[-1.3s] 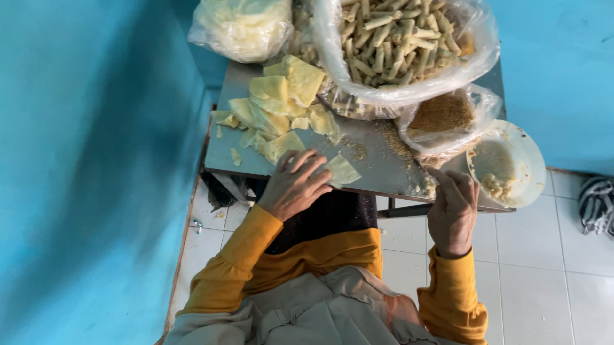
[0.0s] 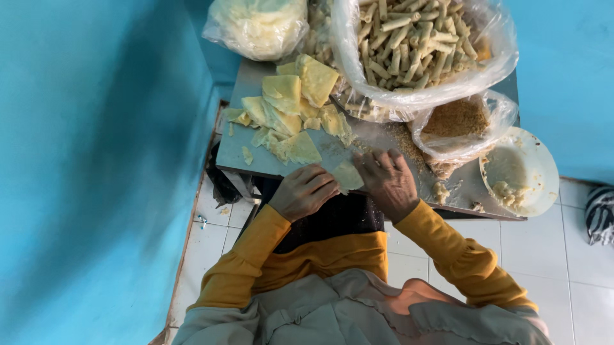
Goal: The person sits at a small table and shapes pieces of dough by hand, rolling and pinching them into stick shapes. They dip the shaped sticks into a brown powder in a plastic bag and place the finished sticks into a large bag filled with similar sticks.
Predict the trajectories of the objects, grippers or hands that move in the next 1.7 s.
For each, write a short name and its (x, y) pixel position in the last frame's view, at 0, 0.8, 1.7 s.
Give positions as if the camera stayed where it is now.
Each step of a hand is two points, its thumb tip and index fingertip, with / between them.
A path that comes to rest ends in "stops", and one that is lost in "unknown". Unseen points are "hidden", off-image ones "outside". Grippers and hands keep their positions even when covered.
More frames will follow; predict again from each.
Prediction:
small knife: (363, 150) hidden (340, 108)
right hand: (355, 185)/(354, 153) (319, 131)/(311, 115) (343, 184)/(338, 160)

